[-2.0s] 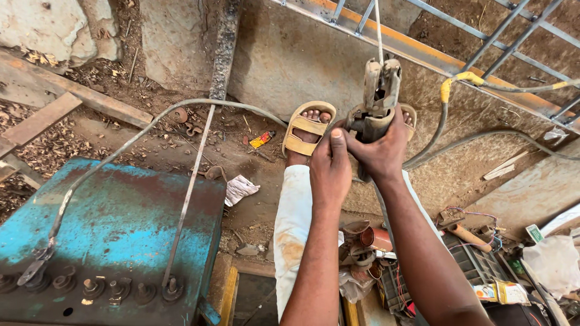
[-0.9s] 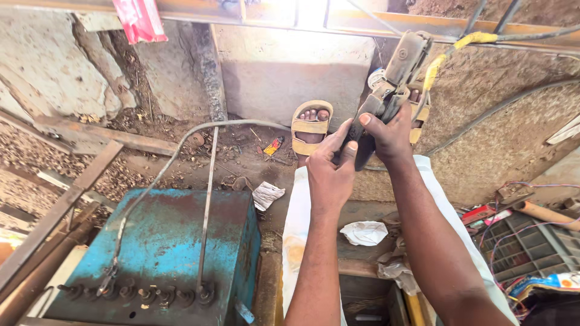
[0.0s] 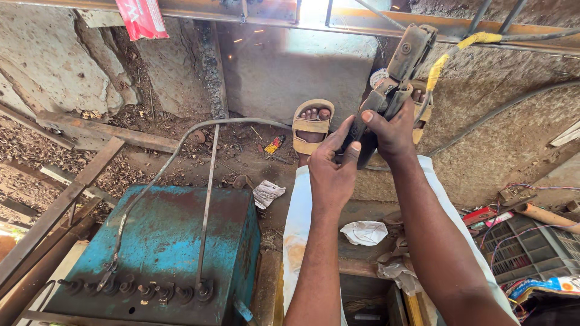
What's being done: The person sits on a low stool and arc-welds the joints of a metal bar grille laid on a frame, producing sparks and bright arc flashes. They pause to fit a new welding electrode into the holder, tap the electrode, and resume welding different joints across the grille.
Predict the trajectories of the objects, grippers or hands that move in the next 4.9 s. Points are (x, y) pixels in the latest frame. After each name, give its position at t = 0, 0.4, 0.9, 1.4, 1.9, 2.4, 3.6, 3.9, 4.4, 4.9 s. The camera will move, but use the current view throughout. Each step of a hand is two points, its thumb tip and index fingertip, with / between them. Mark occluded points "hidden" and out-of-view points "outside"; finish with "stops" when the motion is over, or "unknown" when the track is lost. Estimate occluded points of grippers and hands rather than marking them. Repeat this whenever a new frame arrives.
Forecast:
welding electrode holder with rod and cable: (393, 87) (394, 85) (395, 83) (396, 82) (406, 87) (416, 92) (421, 88) stops
left hand: (359, 144)/(351, 116) (364, 142)/(349, 114) (365, 143)/(350, 113) (366, 143)/(352, 111) (369, 139)/(355, 114) (377, 147)/(370, 118) (383, 145)/(375, 117) (384, 147)/(375, 118) stops
right hand: (366, 114)/(377, 89) (367, 110)/(378, 85) (367, 109)/(377, 85) (366, 109)/(376, 86) (375, 112)/(390, 87) (389, 115)/(399, 93) (394, 114)/(401, 91) (397, 112)/(403, 90) stops

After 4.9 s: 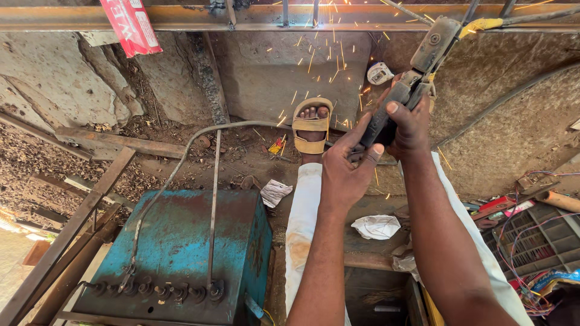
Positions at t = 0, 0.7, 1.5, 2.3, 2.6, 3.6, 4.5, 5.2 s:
welding electrode holder with rod and cable: (414, 79) (420, 83) (302, 73) (294, 70) (293, 67) (291, 62) stops
left hand: (382, 146)/(367, 113) (377, 145)/(365, 116) (310, 135)/(302, 110) (305, 138)/(302, 116) stops
right hand: (389, 106)/(398, 82) (386, 111)/(401, 83) (291, 100)/(318, 72) (288, 95)/(311, 69) (286, 91)/(310, 66) (286, 88)/(309, 63) (285, 87)/(307, 60) (285, 86)/(307, 57)

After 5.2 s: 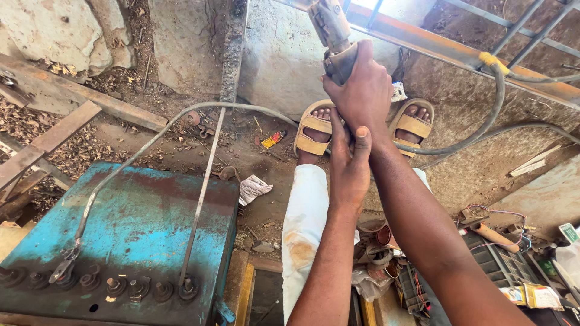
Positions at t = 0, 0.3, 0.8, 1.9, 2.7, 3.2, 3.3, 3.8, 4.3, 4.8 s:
welding electrode holder with rod and cable: (339, 53) (325, 55) (323, 51) (319, 44) (320, 43) (320, 38) (320, 37) (320, 37) (321, 37) (325, 64)
left hand: (363, 128)/(334, 107) (360, 127)/(328, 108) (358, 126)/(327, 111) (350, 125)/(323, 108) (351, 126)/(325, 108) (351, 126)/(327, 109) (351, 125)/(326, 108) (352, 125)/(327, 108) (351, 126)/(327, 108) (324, 128)/(313, 110)
right hand: (323, 77)/(356, 54) (313, 82)/(344, 59) (311, 77)/(340, 52) (307, 72)/(337, 49) (309, 69)/(338, 45) (309, 65)/(336, 41) (309, 65)/(337, 41) (309, 66)/(339, 41) (310, 66)/(340, 41) (306, 87)/(337, 56)

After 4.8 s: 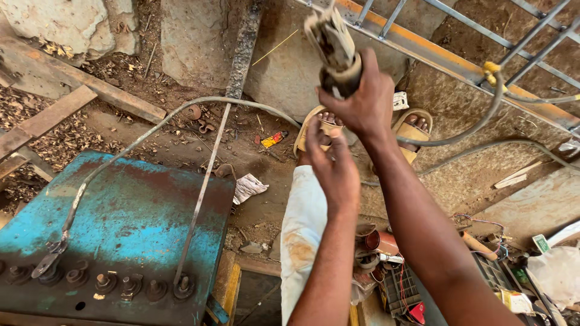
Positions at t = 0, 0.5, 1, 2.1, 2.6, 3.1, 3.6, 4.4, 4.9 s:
welding electrode holder with rod and cable: (340, 67) (436, 105) (437, 173) outside outside outside hidden hidden hidden
left hand: (340, 130)/(325, 112) (406, 150)/(398, 121) (412, 201)/(412, 177) outside/(565, 304) outside outside unknown
right hand: (319, 88)/(352, 61) (407, 127)/(420, 101) (411, 192)/(440, 166) outside unknown

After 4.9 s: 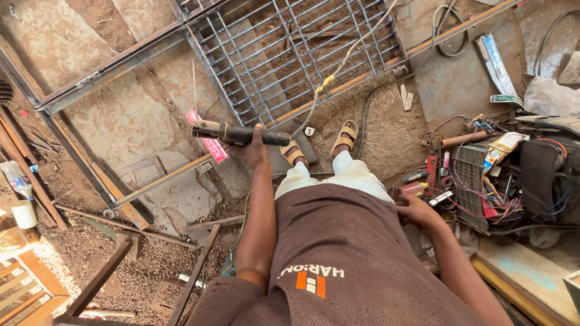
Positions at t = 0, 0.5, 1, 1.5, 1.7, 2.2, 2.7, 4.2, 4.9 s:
welding electrode holder with rod and cable: (238, 135) (241, 130) (250, 126) (263, 137) (264, 138) (252, 104) (247, 34) (293, 25) (293, 22)
smartphone in orange case: hidden (434, 186) (459, 143) (440, 157) (449, 191) (426, 150) (387, 104) hidden hidden
left hand: (259, 127)/(223, 133) (262, 121)/(225, 125) (278, 120)/(239, 121) (290, 131)/(247, 136) (292, 133)/(249, 134) (282, 100)/(235, 103) (270, 37)/(240, 35) (310, 37)/(298, 39) (309, 37)/(299, 39)
right hand: (390, 212)/(390, 207) (421, 208)/(447, 194) (432, 159)/(478, 146) (448, 175)/(460, 164) (459, 193)/(441, 191) (425, 152)/(416, 145) (381, 100)/(389, 107) (294, 34)/(295, 20) (292, 32)/(295, 18)

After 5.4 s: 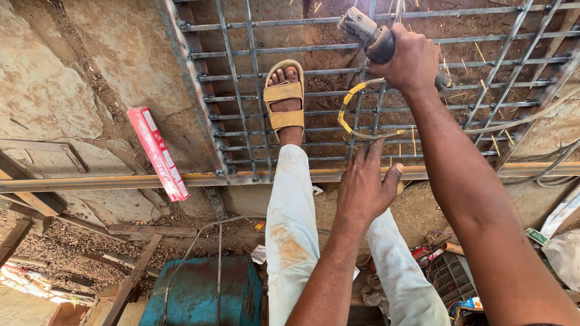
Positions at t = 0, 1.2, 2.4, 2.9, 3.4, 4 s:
welding electrode holder with rod and cable: (382, 44) (398, 49) (406, 39) stops
right hand: (371, 64)/(391, 37) (388, 63)/(405, 41) (393, 56)/(415, 34) (393, 54)/(414, 30) (392, 55)/(414, 30) (390, 55)/(415, 34)

